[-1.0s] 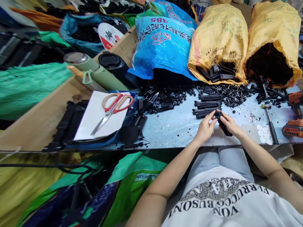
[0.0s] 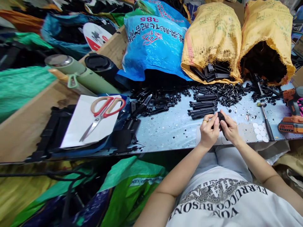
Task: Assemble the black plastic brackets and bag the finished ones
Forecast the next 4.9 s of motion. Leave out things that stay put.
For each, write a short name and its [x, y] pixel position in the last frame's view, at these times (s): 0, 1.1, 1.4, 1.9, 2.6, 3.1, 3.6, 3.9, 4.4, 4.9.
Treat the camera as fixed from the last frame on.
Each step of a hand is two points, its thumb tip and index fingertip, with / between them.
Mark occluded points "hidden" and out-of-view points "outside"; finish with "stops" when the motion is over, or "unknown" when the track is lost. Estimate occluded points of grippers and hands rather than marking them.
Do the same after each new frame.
black plastic bracket body: [222, 122] [215, 128] [206, 130] [211, 129] [209, 131] [219, 127] stops
short black plastic strut: [216, 120] [213, 137] hidden hidden hidden [215, 133] stops
long black plastic arm: hidden [253, 81] [235, 111] [233, 133] [231, 133] [238, 130] stops
left hand: [216, 121]/[219, 114] [212, 131]/[215, 125] [226, 126]/[221, 115] [225, 131]/[222, 122] [224, 139]/[220, 128] [233, 115]/[234, 112] [206, 118]/[207, 118] [206, 123]/[207, 122] [209, 128]/[212, 124] [209, 128]/[211, 124]
right hand: [221, 122]/[219, 111] [250, 88]/[253, 86] [235, 108]/[232, 111] [233, 136]/[232, 132] [230, 135]/[232, 132] [237, 123]/[238, 121] [238, 103]/[236, 102] [240, 107]/[239, 106] [234, 106]/[231, 105] [232, 125]/[229, 124]

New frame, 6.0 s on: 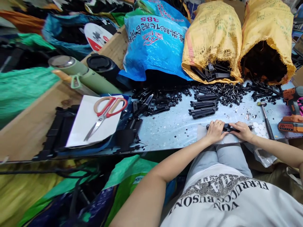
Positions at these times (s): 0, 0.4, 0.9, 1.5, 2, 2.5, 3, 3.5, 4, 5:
black plastic bracket body: [219, 127] [219, 126] [219, 126] [220, 125] [218, 148] [225, 159] [199, 118] [201, 121] stops
long black plastic arm: [238, 129] [237, 129] [240, 126] [239, 126] [237, 150] hidden hidden hidden hidden hidden
black plastic bracket body: hidden hidden hidden hidden hidden hidden [218, 77] [216, 75] [220, 123] [215, 122]
short black plastic strut: hidden hidden hidden hidden hidden hidden hidden [162, 112] [208, 120] [208, 122]
left hand: [229, 133]/[224, 126] [228, 132]/[224, 125] [229, 130]/[224, 124] [224, 131]/[221, 123] [221, 140]/[216, 144] [225, 168]/[227, 146] [204, 119]/[204, 113] [165, 115]/[166, 112] [213, 120]/[212, 113] [210, 124]/[210, 118]
right hand: [232, 132]/[229, 125] [233, 108]/[236, 99] [269, 131]/[266, 136] [262, 126]/[265, 125] [242, 150]/[245, 144] [217, 139]/[211, 132] [218, 80]/[220, 77] [215, 80]/[216, 74] [217, 117]/[213, 111] [216, 124]/[213, 115]

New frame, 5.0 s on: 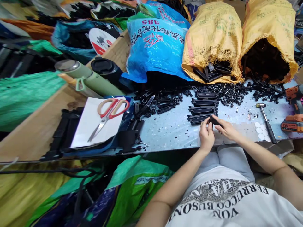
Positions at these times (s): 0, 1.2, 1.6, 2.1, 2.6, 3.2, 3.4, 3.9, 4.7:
black plastic bracket body: [216, 122] [212, 133] [212, 133] [211, 134] [211, 134] [223, 129] stops
short black plastic strut: [209, 122] hidden hidden hidden hidden [216, 137] stops
long black plastic arm: hidden [234, 137] [234, 136] [233, 134] [233, 134] [242, 133] stops
left hand: [211, 125]/[211, 118] [230, 145]/[225, 130] [229, 144]/[225, 129] [226, 139]/[223, 129] [229, 141]/[225, 130] [229, 105]/[230, 105] [226, 108]/[226, 108] [212, 125]/[210, 126] [213, 125]/[211, 123]
right hand: [216, 124]/[214, 115] [232, 140]/[235, 136] [233, 140]/[236, 136] [232, 135]/[233, 132] [233, 136]/[235, 132] [241, 114]/[241, 112] [242, 104]/[240, 102] [241, 117]/[239, 115] [236, 128]/[235, 130]

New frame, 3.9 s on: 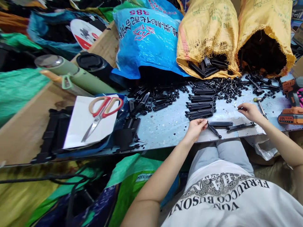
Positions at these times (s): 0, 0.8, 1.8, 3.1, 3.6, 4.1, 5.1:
black plastic bracket body: [220, 124] [219, 124] [217, 126] [217, 130] [215, 128] [215, 125] [212, 123]
long black plastic arm: [241, 127] [241, 127] [241, 127] [236, 131] [237, 127] [234, 123] [231, 121]
small hammer with black grip: [262, 110] [262, 110] [262, 110] [262, 110] [262, 110] [262, 110] [249, 119]
left hand: [210, 120]/[208, 122] [210, 120]/[208, 118] [218, 131]/[215, 134] [223, 125]/[219, 127] [218, 121]/[212, 126] [216, 119]/[212, 123] [215, 127]/[218, 120]
right hand: [238, 111]/[237, 110] [233, 123]/[232, 125] [213, 126]/[207, 120] [235, 133]/[242, 130] [222, 133]/[225, 122] [223, 130]/[221, 119] [253, 127]/[253, 127]

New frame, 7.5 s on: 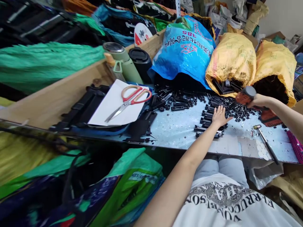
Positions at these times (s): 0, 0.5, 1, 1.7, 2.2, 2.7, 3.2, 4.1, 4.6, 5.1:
orange cordless drill: [258, 104] [227, 89] [224, 93] [222, 104] [220, 112] [215, 121] [248, 98] [246, 104] [247, 108] [248, 113]
left hand: [232, 116]/[224, 108] [232, 118]/[223, 109] [233, 117]/[224, 108] [232, 128]/[223, 118] [232, 129]/[223, 117] [232, 127]/[225, 117] [220, 140]/[219, 125] unknown
right hand: [248, 108]/[246, 103] [222, 98]/[223, 95] [221, 103]/[222, 101] [220, 112]/[221, 111] [219, 122]/[218, 118] [214, 129]/[212, 124] [240, 105]/[243, 103] [240, 111]/[239, 107] [242, 116]/[241, 113] [243, 122]/[242, 119]

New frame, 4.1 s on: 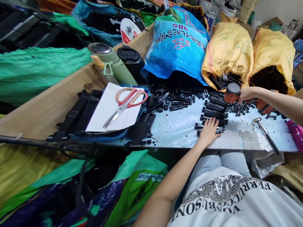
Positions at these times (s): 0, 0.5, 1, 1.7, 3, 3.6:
orange cordless drill: [245, 97] [246, 102] [248, 107] [244, 118] [294, 129] [294, 129]
batch of assembled black brackets: [213, 114] [213, 114] [213, 114] [213, 114] [216, 113] [212, 121]
right hand: [239, 105]/[238, 101] [241, 110]/[240, 107] [243, 116]/[242, 113] [239, 128]/[238, 125] [233, 104]/[231, 101] [213, 115]/[210, 105]

